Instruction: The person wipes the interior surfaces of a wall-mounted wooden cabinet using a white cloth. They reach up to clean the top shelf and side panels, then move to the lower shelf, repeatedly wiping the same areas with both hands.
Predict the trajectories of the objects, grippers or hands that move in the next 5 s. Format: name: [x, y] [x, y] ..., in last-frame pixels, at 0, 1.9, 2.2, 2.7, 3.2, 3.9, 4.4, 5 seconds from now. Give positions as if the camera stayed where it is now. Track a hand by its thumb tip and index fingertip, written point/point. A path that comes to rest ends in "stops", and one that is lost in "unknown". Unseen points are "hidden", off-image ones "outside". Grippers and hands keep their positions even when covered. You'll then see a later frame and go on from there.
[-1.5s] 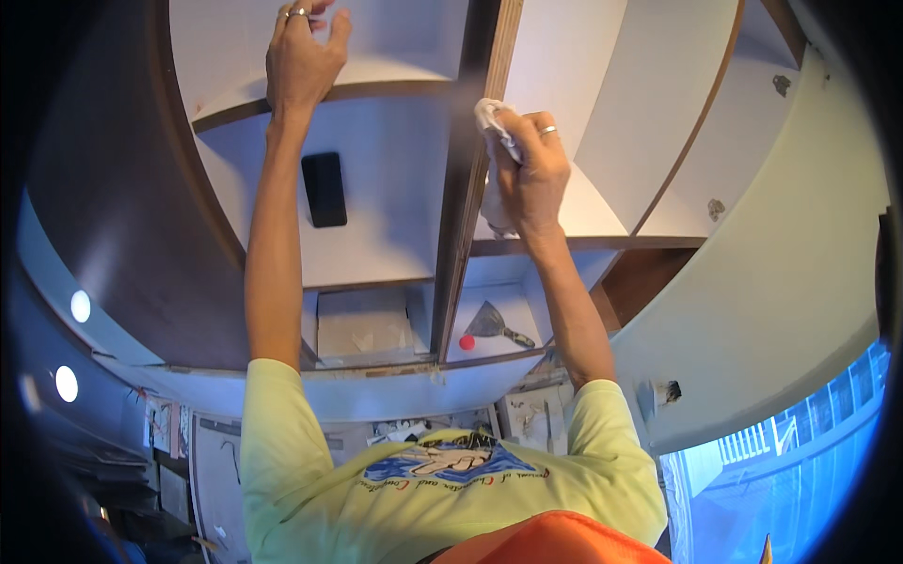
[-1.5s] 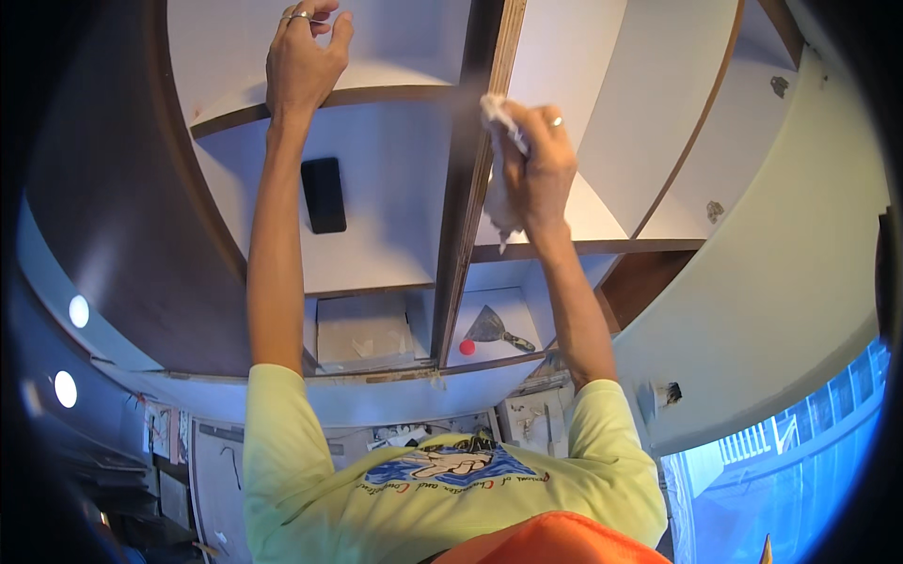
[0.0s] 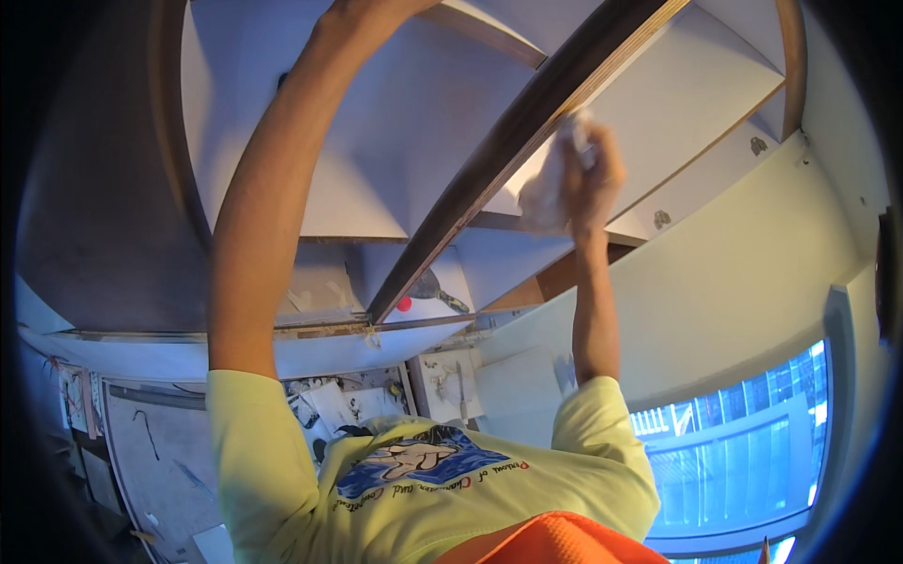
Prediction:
white cloth: [557, 172] [428, 370] [443, 379] [451, 331] [453, 279] [467, 234] [457, 252] [445, 289]
right hand: [567, 132]/[580, 121] [426, 342]/[428, 333] [441, 354]/[443, 348] [454, 304]/[457, 294] [461, 235]/[464, 223] [478, 212]/[483, 198] [468, 227]/[471, 209] [450, 255]/[453, 242]

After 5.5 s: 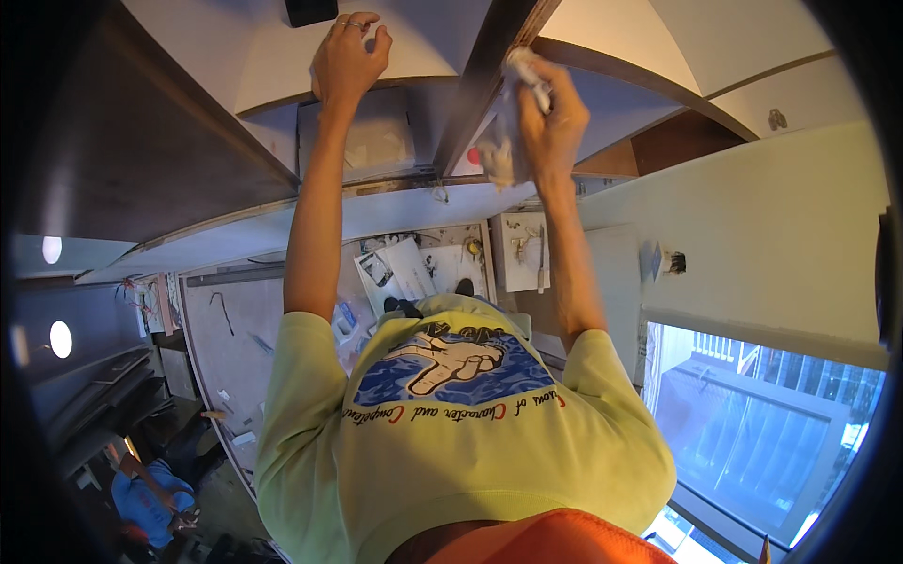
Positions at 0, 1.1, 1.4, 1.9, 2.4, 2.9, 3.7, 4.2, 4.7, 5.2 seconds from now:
white cloth: [511, 113] [484, 148] [514, 99] [507, 137] [539, 83] [568, 52] [506, 127] [488, 134] [472, 151] [470, 157]
right hand: [511, 99]/[511, 83] [499, 93]/[494, 80] [522, 81]/[522, 64] [518, 82]/[517, 62] [537, 55]/[544, 32] [566, 37]/[571, 8] [505, 118]/[505, 102] [491, 134]/[490, 119] [477, 154]/[473, 140] [469, 145]/[467, 131]

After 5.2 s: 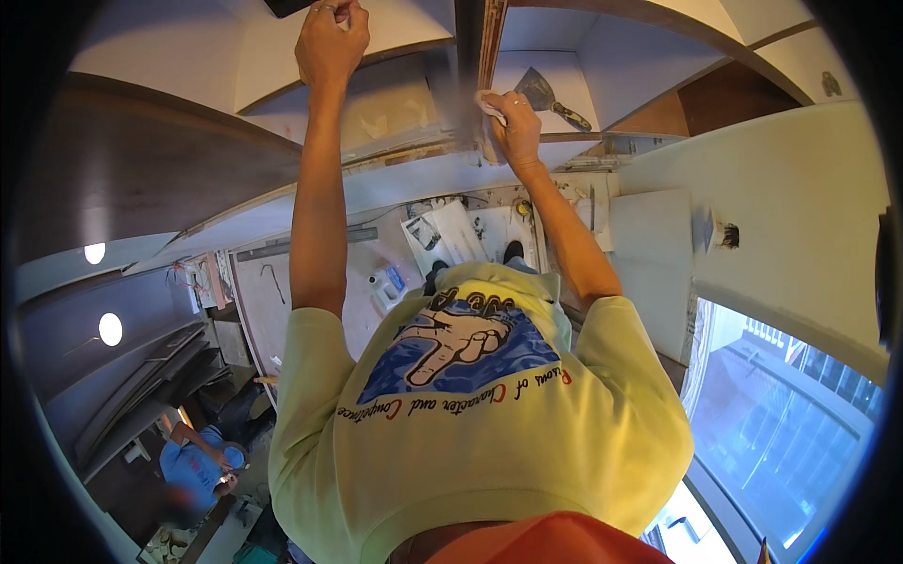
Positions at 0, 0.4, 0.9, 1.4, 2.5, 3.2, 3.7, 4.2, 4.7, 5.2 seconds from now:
white cloth: [490, 121] [475, 166] [444, 113] [467, 106] [486, 149] [475, 134] [478, 159] [483, 137] [482, 113] [489, 94]
right hand: [488, 107]/[483, 93] [489, 133]/[493, 128] [476, 91]/[486, 85] [477, 106]/[485, 97] [488, 121]/[493, 109] [484, 126]/[487, 114] [483, 129]/[489, 118] [490, 124]/[495, 113] [490, 110]/[496, 98] [497, 92]/[502, 79]

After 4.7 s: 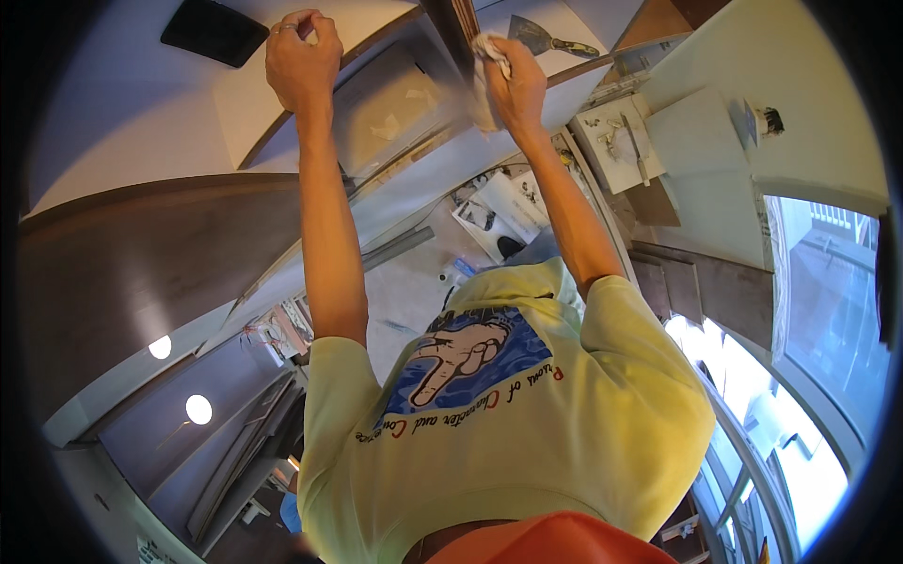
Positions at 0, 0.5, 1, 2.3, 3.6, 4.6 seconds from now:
white cloth: [485, 73] [483, 51] [479, 62] [486, 115] [495, 135] [497, 136]
right hand: [491, 67]/[492, 53] [490, 46]/[489, 31] [487, 56]/[485, 44] [487, 95]/[491, 82] [503, 102]/[505, 97] [492, 99]/[492, 91]

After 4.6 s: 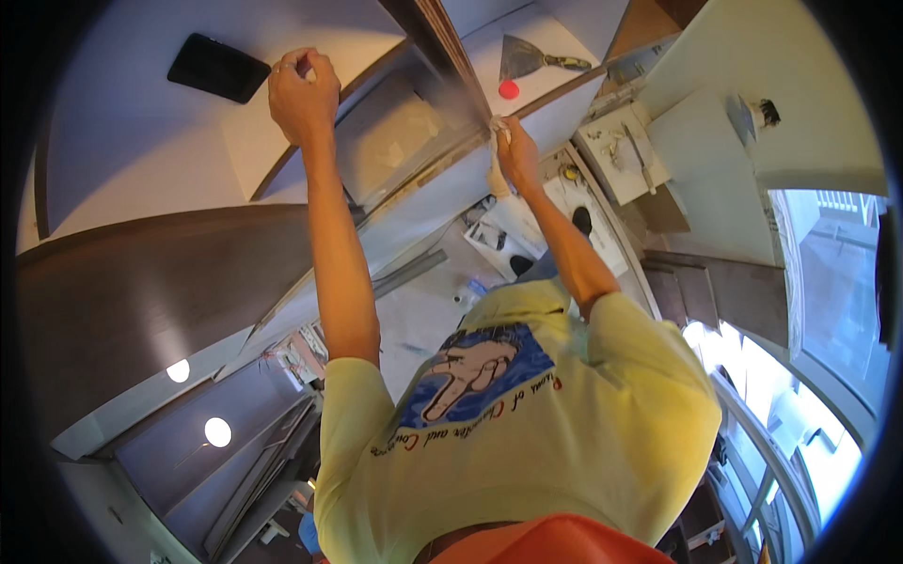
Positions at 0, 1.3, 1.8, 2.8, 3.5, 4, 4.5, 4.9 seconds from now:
white cloth: [498, 151] [489, 132] [483, 96] [473, 79] [497, 121] [503, 128] [499, 136] [496, 142]
right hand: [491, 115]/[490, 107] [483, 104]/[485, 94] [481, 85]/[485, 71] [478, 75]/[478, 60] [488, 101]/[485, 86] [492, 100]/[490, 89] [491, 97]/[493, 83] [483, 104]/[486, 97]

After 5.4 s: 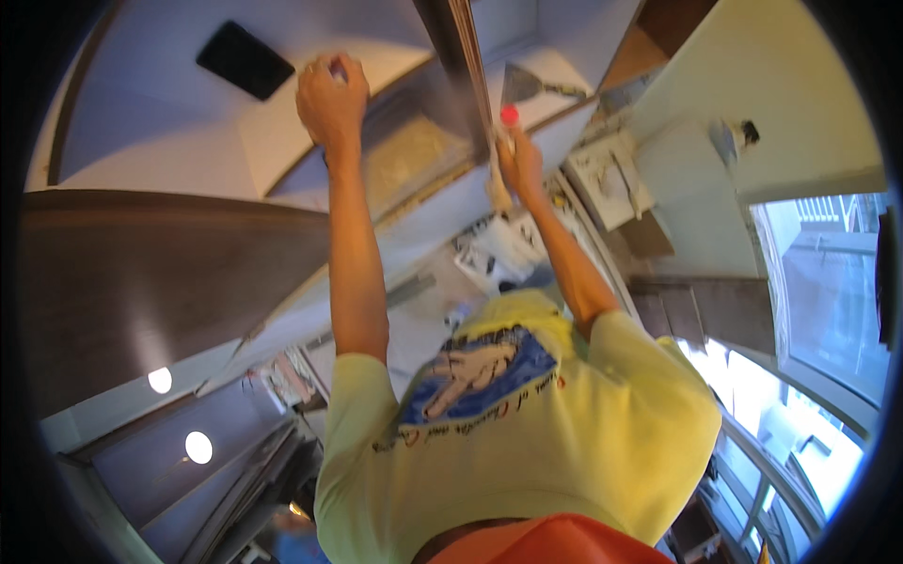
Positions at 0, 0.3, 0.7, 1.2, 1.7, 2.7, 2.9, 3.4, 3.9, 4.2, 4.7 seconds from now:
white cloth: [501, 164] [494, 159] [484, 172] [483, 172] [460, 167] [466, 163] [474, 171] [488, 171] [470, 158] [493, 167] [479, 161]
left hand: [343, 55]/[340, 55] [343, 60]/[341, 59] [342, 59]/[339, 57] [338, 61]/[335, 61] [330, 63]/[325, 65] [320, 63]/[315, 69] stops
right hand: [495, 132]/[497, 122] [492, 132]/[494, 123] [489, 140]/[490, 134] [494, 145]/[496, 145] [481, 142]/[482, 138] [476, 140]/[484, 131] [478, 142]/[485, 132] [485, 143]/[488, 133] [475, 143]/[478, 130] [486, 150]/[490, 137] [485, 147]/[484, 139]

